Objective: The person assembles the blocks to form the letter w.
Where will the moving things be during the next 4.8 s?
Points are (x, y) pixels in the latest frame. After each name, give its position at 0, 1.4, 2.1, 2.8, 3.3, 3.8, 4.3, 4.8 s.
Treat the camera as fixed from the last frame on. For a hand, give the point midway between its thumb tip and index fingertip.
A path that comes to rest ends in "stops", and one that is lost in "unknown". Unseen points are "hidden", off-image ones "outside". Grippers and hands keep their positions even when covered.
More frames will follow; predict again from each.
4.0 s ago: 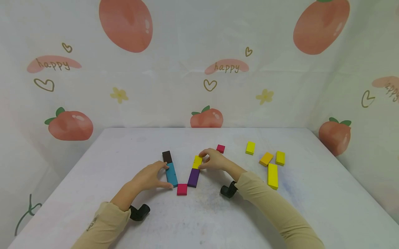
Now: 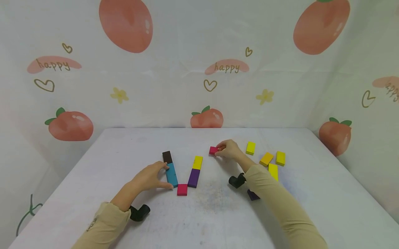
right hand: (214, 151) (207, 155) (207, 155) (218, 149) (242, 144) (248, 146) stops

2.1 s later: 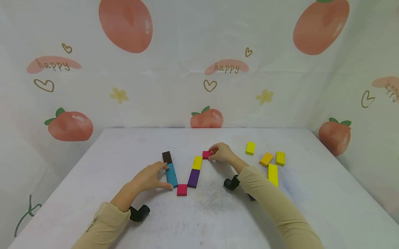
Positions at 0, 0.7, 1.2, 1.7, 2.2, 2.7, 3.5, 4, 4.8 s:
short yellow block: (251, 148) (251, 148) (251, 148) (250, 147) (250, 147) (250, 147) (240, 149) (233, 152) (226, 158)
right hand: (207, 155) (218, 149) (242, 144) (247, 146) (247, 146) (247, 146) (237, 148) (229, 152) (222, 158)

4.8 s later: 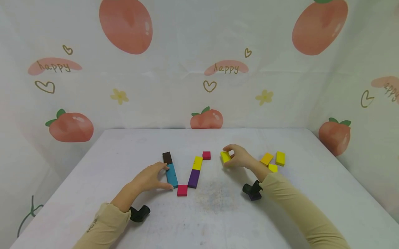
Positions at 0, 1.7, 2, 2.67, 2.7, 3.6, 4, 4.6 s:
short yellow block: (226, 158) (217, 163) stops
right hand: (222, 158) (212, 164) (212, 164) (212, 164) (212, 164) (221, 159) (241, 154) (262, 155)

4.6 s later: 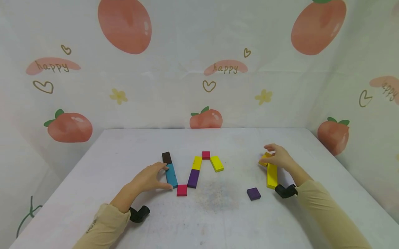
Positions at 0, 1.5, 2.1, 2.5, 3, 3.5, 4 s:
orange block: (265, 158) (259, 158) (252, 159) (248, 160) (242, 164) (237, 168) (232, 172)
right hand: (261, 155) (256, 157) (249, 157) (245, 159) (239, 164) (234, 169) (230, 173)

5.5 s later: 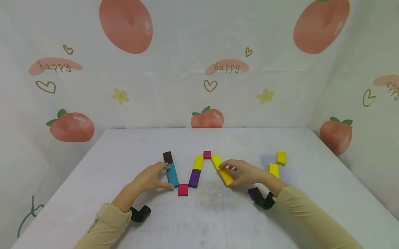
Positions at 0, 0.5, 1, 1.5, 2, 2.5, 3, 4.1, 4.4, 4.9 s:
purple square block: (253, 193) (253, 193) (253, 193) (253, 193) (253, 193) (254, 192) (250, 191) (242, 189) stops
right hand: (222, 179) (222, 179) (224, 175) (238, 178) (251, 192) (254, 195) (251, 194) (241, 192) stops

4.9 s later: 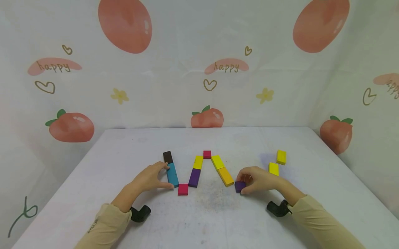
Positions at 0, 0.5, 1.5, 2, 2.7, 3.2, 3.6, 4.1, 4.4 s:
right hand: (239, 190) (239, 190) (238, 189) (248, 178) (266, 171) (269, 174) (269, 175) (266, 174) (263, 173)

